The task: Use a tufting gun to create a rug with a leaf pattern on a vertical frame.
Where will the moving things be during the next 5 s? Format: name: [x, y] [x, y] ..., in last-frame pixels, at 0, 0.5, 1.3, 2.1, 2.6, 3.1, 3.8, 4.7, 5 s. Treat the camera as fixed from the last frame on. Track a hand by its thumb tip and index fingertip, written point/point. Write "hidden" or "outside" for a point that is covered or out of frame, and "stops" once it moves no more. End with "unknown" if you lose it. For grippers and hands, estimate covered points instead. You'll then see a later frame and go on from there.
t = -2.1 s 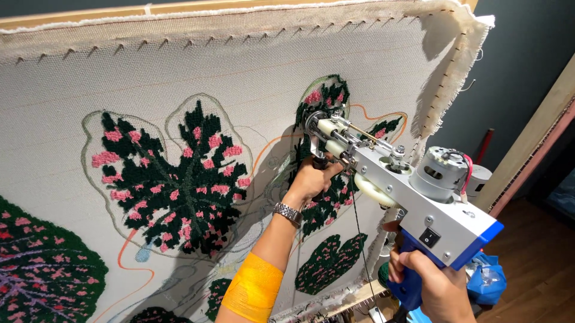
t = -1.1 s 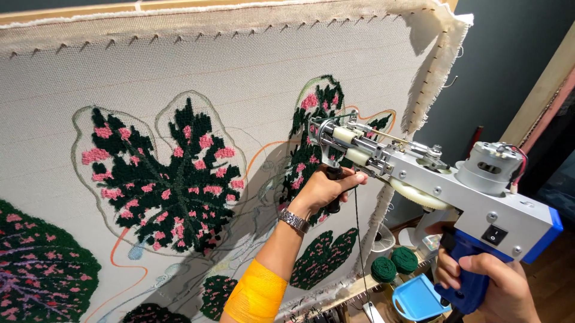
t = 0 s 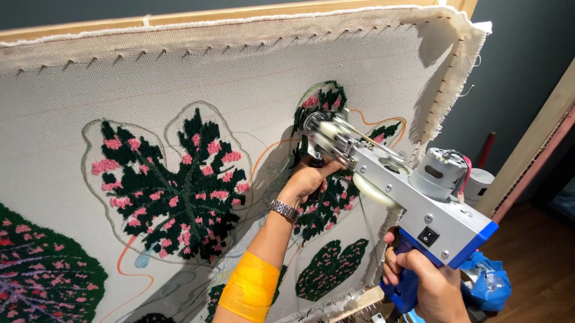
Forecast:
white and blue tufting gun: [406, 193] [419, 188] [465, 218] [258, 250] outside outside [201, 319] [376, 253] [437, 234]
dark green yarn strand: hidden hidden hidden [363, 293] [382, 256] [425, 172] hidden hidden hidden
left hand: [339, 166]/[333, 165] [343, 159]/[337, 157] [377, 212]/[375, 210] [209, 284]/[211, 285] outside outside outside [301, 257]/[301, 259] [352, 232]/[353, 230]
right hand: [401, 257]/[387, 239] [414, 255]/[395, 236] [511, 292]/[476, 267] [388, 305]/[399, 310] [473, 267]/[467, 271] [430, 119]/[396, 121] [386, 243]/[373, 250] [420, 299]/[396, 289] [464, 282]/[436, 268]

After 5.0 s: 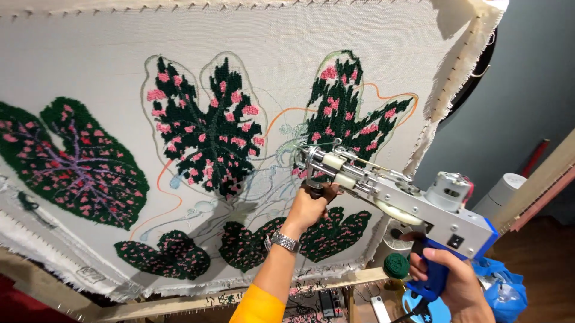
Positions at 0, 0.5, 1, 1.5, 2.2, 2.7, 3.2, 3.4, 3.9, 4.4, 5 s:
white and blue tufting gun: [413, 205] [431, 208] [428, 200] [425, 200] [426, 198] [414, 200] [406, 195] [399, 192] [369, 186] [366, 182] [360, 184]
dark green yarn strand: hidden [335, 236] [328, 231] [330, 229] [326, 226] [324, 227] [320, 228] [319, 225] [317, 216] stops
left hand: [335, 189]/[338, 191] [356, 188]/[354, 193] [354, 178]/[356, 166] [358, 173]/[355, 168] [359, 168]/[356, 164] [351, 173]/[350, 169] [346, 170]/[346, 168] [344, 167]/[343, 164] [334, 158]/[333, 160] [330, 154]/[330, 152] [331, 153]/[330, 157]
right hand: [428, 251]/[409, 238] [445, 258]/[435, 244] [434, 250]/[424, 239] [428, 251]/[425, 238] [427, 248]/[424, 238] [416, 249]/[407, 235] [408, 243]/[400, 232] [392, 235]/[388, 225] [348, 212]/[348, 212] [340, 205]/[345, 209] [345, 220]/[349, 208]

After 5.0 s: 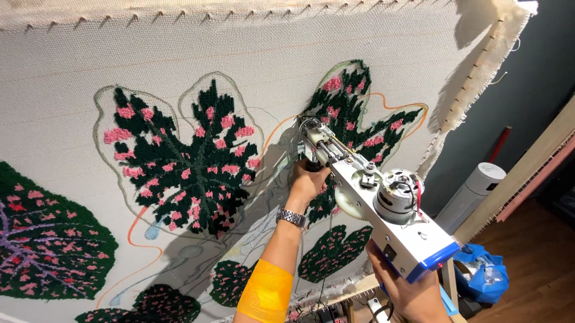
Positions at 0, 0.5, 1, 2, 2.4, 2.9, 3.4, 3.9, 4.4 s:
white and blue tufting gun: [376, 206] [389, 199] [397, 195] [467, 218] [445, 214] [414, 201] [390, 192] [394, 193] [407, 189]
dark green yarn strand: [329, 242] hidden hidden [358, 257] [347, 254] [332, 238] [326, 230] [332, 229] [340, 227]
left hand: [329, 167]/[327, 172] [331, 165]/[327, 162] [332, 159]/[331, 156] [378, 196]/[373, 200] [369, 199]/[365, 202] [353, 176]/[348, 175] [342, 160]/[338, 166] [330, 163]/[327, 166] [341, 161]/[336, 162]
right hand: [375, 260]/[376, 244] [376, 246]/[372, 241] [381, 241]/[374, 239] [481, 286]/[467, 269] [461, 278]/[452, 264] [420, 256]/[409, 240] [395, 246]/[393, 239] [385, 243]/[373, 237] [401, 243]/[383, 231]

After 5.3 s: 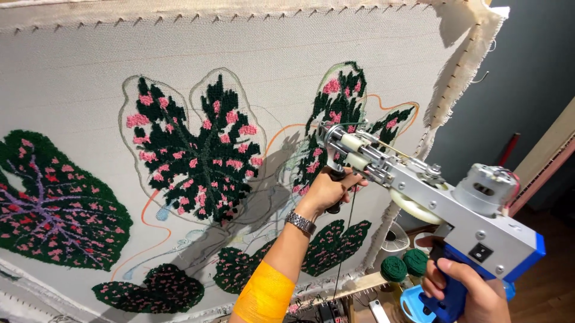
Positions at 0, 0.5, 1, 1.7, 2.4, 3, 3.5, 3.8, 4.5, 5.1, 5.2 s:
white and blue tufting gun: [436, 200] [415, 188] [376, 185] [397, 184] [441, 197] [431, 201] [404, 190] [380, 190] [384, 184] [452, 198] [456, 200]
dark green yarn strand: [348, 233] [335, 223] [319, 216] [331, 221] [345, 226] [347, 228] [336, 221] [325, 217] [339, 220] [353, 224] [352, 224]
left hand: [360, 176]/[360, 179] [351, 170]/[352, 174] [336, 153]/[332, 159] [339, 155]/[340, 156] [367, 176]/[360, 181] [363, 181]/[358, 181] [348, 169]/[348, 172] [335, 163]/[331, 166] [335, 151]/[327, 158] [370, 171]/[369, 170] [373, 171]/[372, 172]
right hand: [447, 262]/[432, 247] [419, 239]/[405, 231] [371, 230]/[368, 222] [390, 230]/[384, 222] [451, 258]/[434, 241] [444, 262]/[431, 241] [406, 244]/[400, 230] [377, 235]/[371, 223] [379, 231]/[373, 221] [460, 259]/[439, 239] [465, 262]/[441, 239]

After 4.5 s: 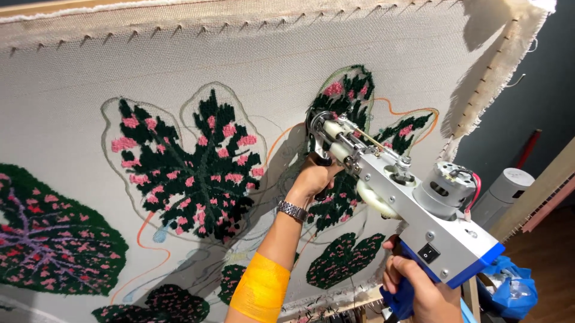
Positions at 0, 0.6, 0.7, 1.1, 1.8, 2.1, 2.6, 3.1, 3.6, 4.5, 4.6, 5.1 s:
white and blue tufting gun: [402, 203] [485, 223] [490, 225] [517, 232] [522, 244] [520, 243] [501, 245] [485, 243] [480, 249] [478, 257] [472, 259] [453, 279]
dark green yarn strand: [351, 242] [368, 250] [367, 251] [389, 250] [390, 244] [385, 244] [381, 250] [374, 253] [372, 255] [373, 263] [371, 265] [368, 283]
left hand: [345, 164]/[335, 171] [387, 190]/[385, 187] [390, 191]/[389, 191] [397, 195]/[396, 184] [319, 140]/[318, 135] [308, 140]/[306, 139] [317, 140]/[314, 137] [329, 183]/[320, 168] [314, 190]/[313, 178] [335, 241]/[318, 253] [336, 278]/[330, 270] [359, 257]/[353, 243]
right hand: [399, 260]/[390, 247] [497, 296]/[467, 266] [503, 299]/[470, 266] [518, 305]/[481, 269] [535, 322]/[490, 274] [533, 322]/[489, 275] [517, 320]/[481, 282] [505, 317]/[478, 283] [494, 322]/[467, 286] outside/[463, 297] outside/[461, 299] unknown

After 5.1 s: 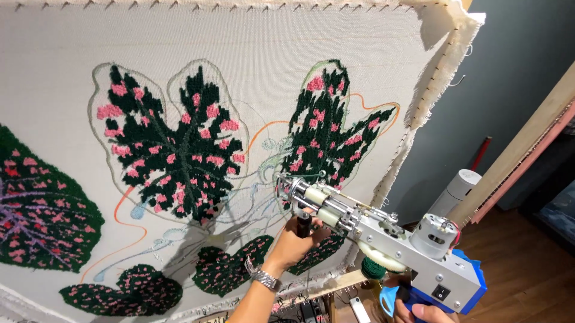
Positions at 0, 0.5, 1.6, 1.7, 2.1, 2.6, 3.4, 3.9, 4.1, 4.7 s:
white and blue tufting gun: [400, 249] [416, 267] [473, 176] [468, 178] [463, 177] [454, 160] [420, 137] [408, 135] [412, 129] [477, 134]
dark green yarn strand: [328, 256] [324, 273] [353, 212] [354, 211] [349, 208] [339, 199] [331, 192] [340, 189] [345, 188] [359, 185]
left hand: [321, 233]/[317, 222] [328, 239]/[322, 245] [373, 150]/[376, 145] [374, 153]/[377, 148] [367, 150]/[373, 148] [359, 138]/[362, 135] [347, 116]/[346, 116] [343, 108]/[346, 107] [341, 103]/[345, 102] [378, 120]/[382, 124]

